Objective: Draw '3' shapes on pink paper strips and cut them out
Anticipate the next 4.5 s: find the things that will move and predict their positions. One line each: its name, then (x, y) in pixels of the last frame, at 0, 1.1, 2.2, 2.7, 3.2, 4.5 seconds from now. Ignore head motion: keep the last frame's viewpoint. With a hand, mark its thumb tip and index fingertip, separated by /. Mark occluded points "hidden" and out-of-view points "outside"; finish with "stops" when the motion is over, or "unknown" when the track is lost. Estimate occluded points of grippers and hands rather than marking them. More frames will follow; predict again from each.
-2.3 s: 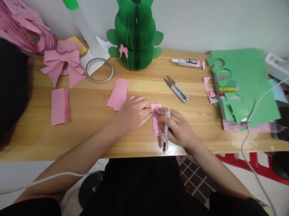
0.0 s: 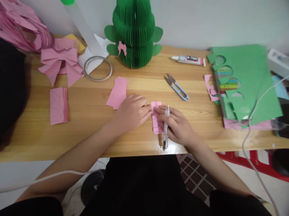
clear plastic pen: (166, 127) (165, 127) (164, 127) (165, 126) (162, 127) (197, 89)
left hand: (154, 109)/(148, 111) (156, 112)/(147, 111) (155, 112)/(147, 111) (155, 113)/(148, 111) (154, 111)/(147, 111) (151, 117)/(154, 115)
right hand: (162, 124)/(154, 118) (162, 124)/(153, 116) (156, 128)/(154, 117) (154, 129)/(155, 118) (157, 127)/(150, 114) (178, 84)/(166, 89)

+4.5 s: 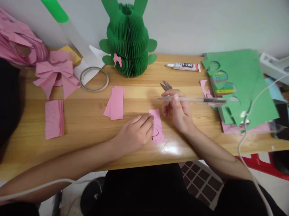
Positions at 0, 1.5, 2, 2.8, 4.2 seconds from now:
clear plastic pen: (193, 100) (175, 105) stops
left hand: (149, 127)/(152, 124) (150, 128)/(153, 123) (153, 128)/(153, 122) (159, 136)/(153, 122) (158, 134)/(153, 123)
right hand: (174, 95)/(163, 98) (156, 109)/(156, 110) stops

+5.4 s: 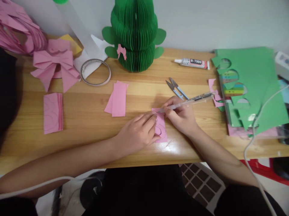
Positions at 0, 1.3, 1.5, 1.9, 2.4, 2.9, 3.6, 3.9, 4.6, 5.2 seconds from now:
clear plastic pen: (186, 103) (188, 103) (188, 103) (187, 103) (201, 102) (221, 118) (199, 116) (199, 117) (199, 123) (195, 116)
right hand: (166, 108)/(164, 111) (165, 109)/(165, 112) (166, 110)/(165, 113) (167, 110)/(166, 113) (172, 104)/(171, 108) (183, 111)/(183, 111) (171, 112)/(172, 114) (171, 112)/(171, 114) (174, 115)/(168, 115) (173, 112)/(168, 114)

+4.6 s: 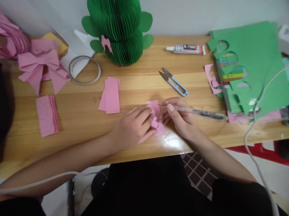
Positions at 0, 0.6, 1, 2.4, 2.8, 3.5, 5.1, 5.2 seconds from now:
clear plastic pen: (193, 111) (190, 105) (187, 106) (190, 110) (190, 110) (189, 110) (200, 112) (198, 110)
right hand: (167, 106)/(162, 106) (167, 103)/(163, 106) (163, 104)/(161, 108) (166, 107)/(164, 114) (165, 108)/(163, 114) (166, 108)/(163, 115) (175, 104)/(164, 107) (173, 105)/(165, 111)

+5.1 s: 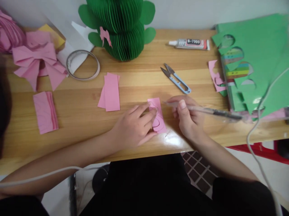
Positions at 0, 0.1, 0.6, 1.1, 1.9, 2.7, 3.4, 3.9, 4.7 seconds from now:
clear plastic pen: (203, 110) (202, 108) (193, 108) (193, 109) (188, 118) (193, 110) (182, 110) (181, 111) (187, 109)
left hand: (157, 129)/(156, 115) (157, 129)/(156, 115) (158, 128)/(155, 116) (157, 128)/(155, 116) (157, 129)/(154, 115) (156, 129)/(151, 121) stops
right hand: (177, 102)/(166, 104) (175, 102)/(166, 109) (169, 105)/(163, 113) (168, 106)/(163, 114) (165, 107)/(159, 105) (167, 105)/(159, 105) (158, 108)/(152, 106) (157, 108)/(152, 107) (162, 106)/(160, 112)

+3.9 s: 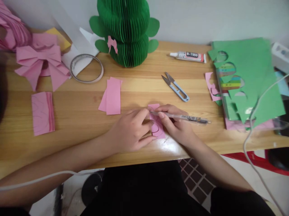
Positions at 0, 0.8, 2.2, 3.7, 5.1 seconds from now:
clear plastic pen: (181, 118) (187, 116) (181, 115) (188, 152) (192, 155)
right hand: (158, 114)/(152, 113) (162, 112)/(160, 118) (159, 115)/(156, 120) (168, 140)/(161, 131) (171, 143)/(163, 135)

